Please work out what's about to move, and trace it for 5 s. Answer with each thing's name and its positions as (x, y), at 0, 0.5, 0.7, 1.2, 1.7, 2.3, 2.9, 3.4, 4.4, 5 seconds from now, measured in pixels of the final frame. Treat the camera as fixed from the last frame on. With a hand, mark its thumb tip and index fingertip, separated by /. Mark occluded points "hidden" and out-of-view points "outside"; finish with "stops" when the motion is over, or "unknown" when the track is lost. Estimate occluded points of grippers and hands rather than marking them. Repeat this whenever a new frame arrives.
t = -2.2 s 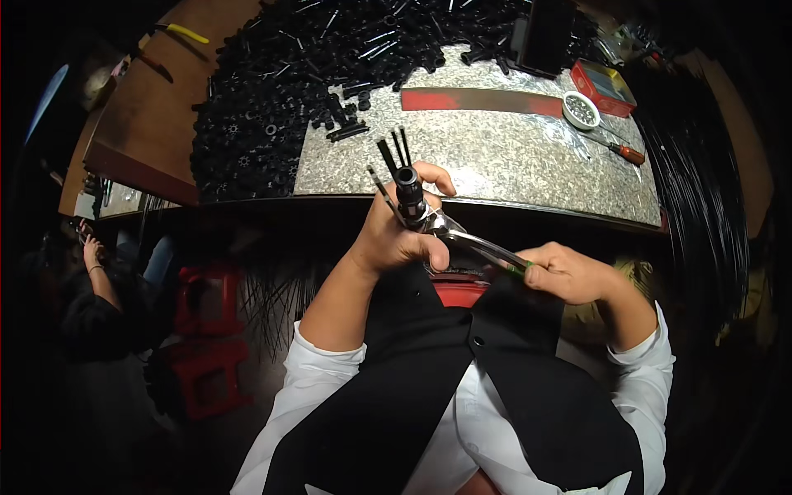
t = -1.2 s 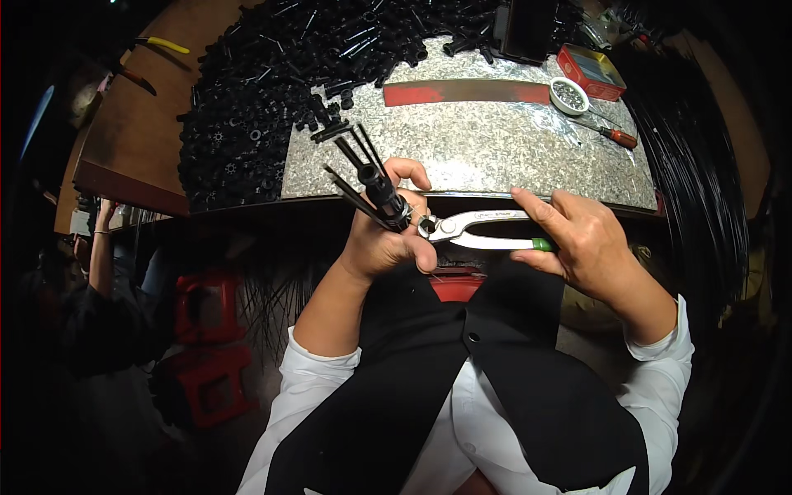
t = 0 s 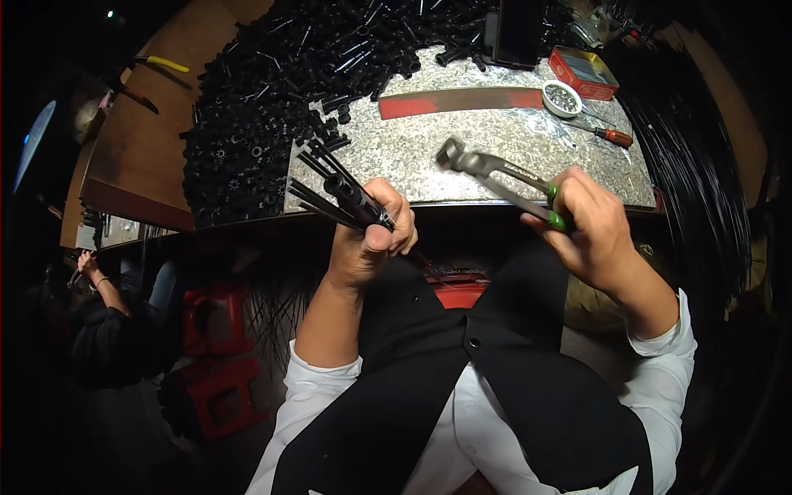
green-handled end-cutting pliers: (510, 183) (510, 193) (509, 193) (508, 202) (496, 259) (500, 238) (504, 270) (498, 242) (546, 120) (538, 88)
bundle of black umbrella ribs with runner: (361, 208) (372, 206) (377, 205) (380, 206) (397, 239) (393, 213) (407, 214) (411, 217) (412, 220) (430, 227)
left hand: (373, 243)/(390, 215) (416, 251)/(395, 210) (419, 245)/(396, 209) (430, 236)/(397, 211) (439, 295)/(432, 217) (429, 276)/(438, 201) (448, 281)/(454, 225) (455, 276)/(444, 219) (465, 250)/(439, 203) (474, 263)/(450, 215)
right hand: (537, 227)/(566, 215) (531, 196)/(553, 171) (530, 194)/(554, 168) (533, 203)/(560, 200) (533, 301)/(532, 264) (535, 266)/(545, 240) (533, 294)/(533, 307) (536, 263)/(503, 221) (573, 139)/(572, 130) (564, 101)/(564, 101)

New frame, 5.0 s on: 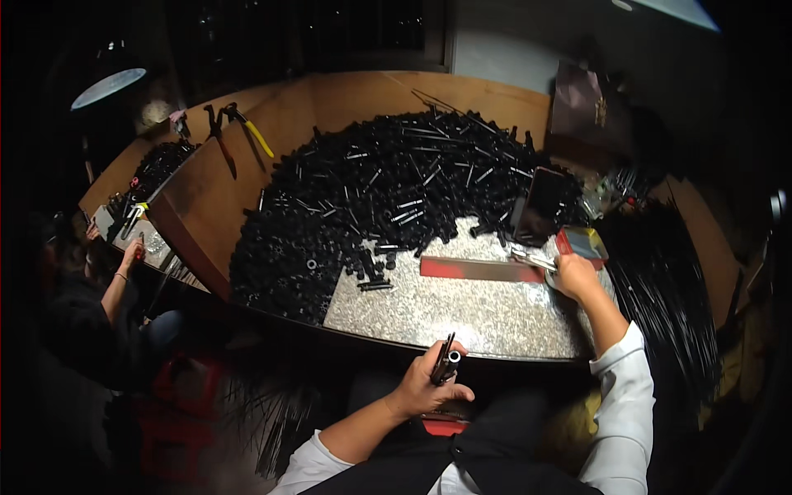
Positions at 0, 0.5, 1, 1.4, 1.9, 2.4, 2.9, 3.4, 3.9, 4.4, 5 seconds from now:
green-handled end-cutting pliers: (542, 260) (540, 255) (500, 362) (510, 363) (485, 349) (474, 380) (483, 376) (486, 379) (486, 392) (521, 325) (553, 325)
bundle of black umbrella ribs with runner: (444, 365) (437, 359) (450, 363) (452, 363) (431, 365) (402, 358) (413, 361) (415, 361) (416, 374) (342, 333) (560, 356)
left hand: (474, 395)/(461, 358) (466, 384)/(451, 339) (478, 392)/(460, 340) (483, 393)/(462, 341) (457, 412)/(452, 343) (429, 400)/(439, 358) (451, 402)/(448, 363) (452, 405)/(446, 350) (454, 402)/(445, 380) (275, 313)/(346, 292) (435, 370)/(491, 416)
right hand: (561, 272)/(561, 271) (541, 276)/(543, 271) (470, 374)/(465, 368) (473, 375)/(462, 369) (455, 391)/(463, 365) (495, 387)/(472, 356) (497, 378)/(479, 351) (499, 388)/(477, 353) (511, 394)/(483, 367) (520, 350)/(526, 313) (565, 351)/(555, 350)

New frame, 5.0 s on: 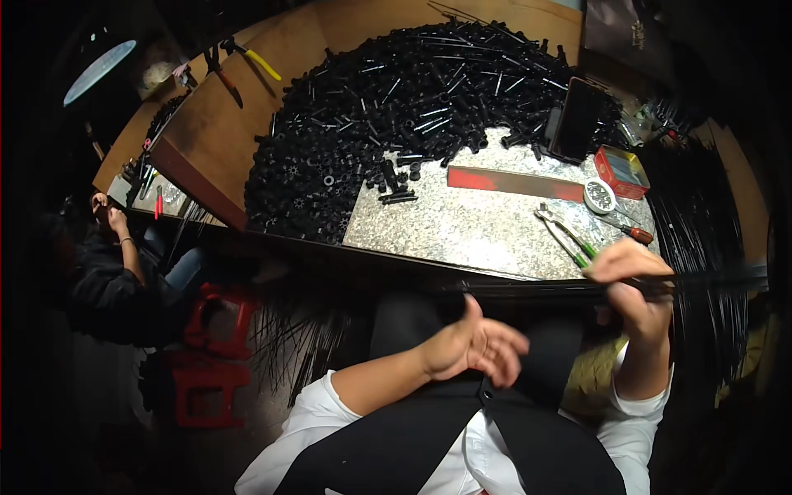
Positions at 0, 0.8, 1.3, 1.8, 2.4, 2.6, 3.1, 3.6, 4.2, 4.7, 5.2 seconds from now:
bundle of black umbrella ribs with runner: (606, 290) (503, 278) (517, 243) (519, 233) (526, 238) (511, 240) (501, 236) (501, 235) (498, 240) (500, 244) (504, 248)
black plastic umbrella top cap: hidden hidden hidden hidden (421, 157) (447, 158) (472, 158) (480, 167) (484, 175) (489, 185) (497, 192)
left hand: (465, 293)/(523, 352) (516, 210)/(512, 197) (527, 192)/(517, 191) (386, 141)/(382, 133) (419, 163)/(418, 145) (447, 172)/(448, 143) (460, 172)/(468, 138) (476, 184)/(481, 147) (474, 187)/(484, 160) (479, 199)/(486, 171) (484, 209)/(495, 178)
right hand: (613, 285)/(600, 282) (484, 337)/(489, 315) (517, 225)/(517, 226) (527, 190)/(523, 193) (535, 197)/(533, 195) (512, 201)/(516, 203) (497, 205)/(495, 203) (493, 207)/(493, 205) (495, 216)/(475, 211) (499, 218)/(461, 202) (503, 217)/(463, 209)

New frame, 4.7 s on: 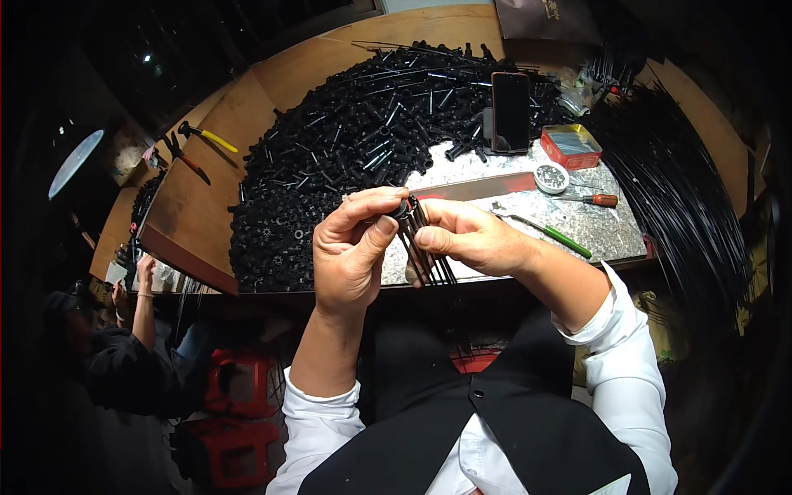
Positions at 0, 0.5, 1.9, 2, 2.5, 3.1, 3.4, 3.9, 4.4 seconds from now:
green-handled end-cutting pliers: (542, 230) (542, 230) (542, 230) (542, 230) (542, 230) (532, 224) (523, 219) (489, 247) (485, 282)
bundle of black umbrella ribs with runner: (428, 257) (432, 260) (412, 270) (409, 273) (391, 265) (409, 276) (412, 275) (416, 289) (414, 295)
black plastic umbrella top cap: (398, 210) (405, 215) (393, 227) (388, 238) (382, 245) (405, 261) (409, 262) (411, 278) (407, 286)
left hand: (394, 225)/(392, 199) (398, 233)/(399, 204) (400, 237)/(402, 208) (413, 238)/(401, 219) (405, 235)/(381, 215) (425, 254)/(417, 258) (438, 262)/(415, 260) (459, 287)/(416, 248) (460, 297)/(429, 274)
right hand: (421, 235)/(391, 231) (423, 234)/(394, 236) (403, 254)/(425, 254) (405, 251)/(419, 246) (480, 256)/(491, 236) (551, 242)/(561, 239) (527, 251)/(539, 243) (517, 244)/(514, 222) (525, 285)/(530, 274)

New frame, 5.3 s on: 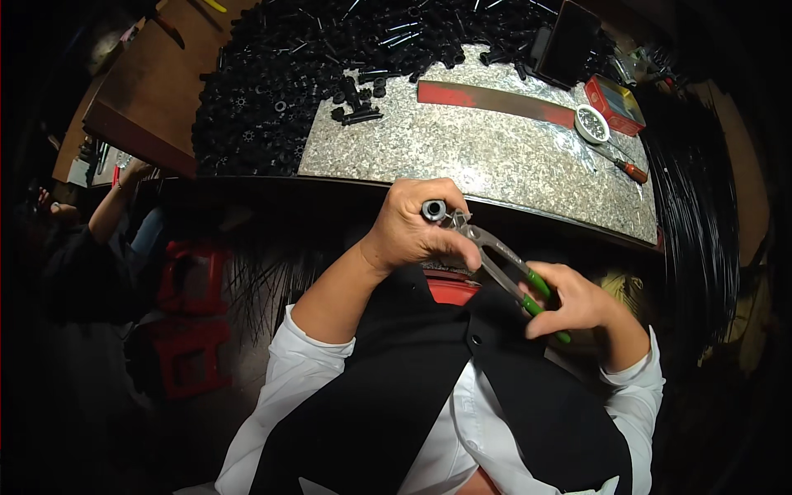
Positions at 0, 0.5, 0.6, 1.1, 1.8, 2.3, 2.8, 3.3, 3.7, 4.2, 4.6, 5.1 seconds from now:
green-handled end-cutting pliers: (510, 272) (509, 246) (508, 245) (501, 236) (576, 97) (569, 96) (584, 85) (535, 201) (525, 202) (517, 219) (495, 181) (496, 231)
bundle of black umbrella ribs with runner: (437, 225) (442, 226) (443, 225) (440, 217) (431, 230) (428, 229) (430, 224) (443, 222) (438, 225) (433, 228) (409, 222) (409, 214)
black plastic umbrella top cap: (433, 210) (440, 212) (441, 210) (437, 205) (431, 216) (427, 217) (430, 211) (441, 209) (436, 210) (431, 215) (407, 208) (406, 201)
left hand: (469, 285)/(465, 220) (478, 279)/(469, 210) (479, 277)/(469, 209) (492, 245)/(467, 199) (489, 261)/(448, 171) (487, 260)/(443, 170) (491, 252)/(445, 166) (501, 251)/(452, 163) (492, 257)/(446, 162) (480, 270)/(447, 165) (464, 270)/(428, 160) (474, 242)/(429, 167)
right hand: (526, 323)/(528, 302) (549, 277)/(516, 241) (547, 277)/(516, 243) (511, 267)/(519, 246) (593, 122)/(597, 116) (588, 121)/(595, 118) (588, 113)/(592, 119) (461, 223)/(461, 213) (452, 221)/(454, 211) (444, 229)/(451, 213) (459, 243)/(474, 212) (533, 253)/(506, 191)

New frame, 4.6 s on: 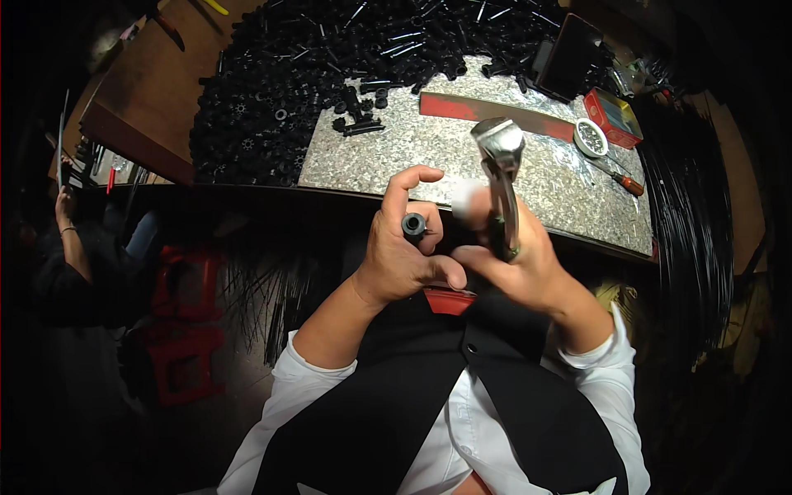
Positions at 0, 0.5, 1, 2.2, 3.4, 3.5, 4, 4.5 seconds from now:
green-handled end-cutting pliers: (502, 200) (503, 248) (509, 244) (509, 248) (507, 245) (504, 247) (494, 253) (494, 247)
left hand: (469, 287)/(434, 175) (479, 259)/(434, 182) (490, 243)/(439, 179) (479, 260)/(440, 180) (487, 242)/(441, 188) (483, 238)/(442, 187) (471, 233)/(437, 186) (474, 232)/(432, 187)
right hand: (463, 258)/(478, 228) (534, 268)/(510, 208) (532, 275)/(516, 202) (544, 263)/(529, 200) (562, 258)/(534, 205) (558, 260)/(533, 206) (543, 265)/(522, 211) (545, 262)/(525, 207)

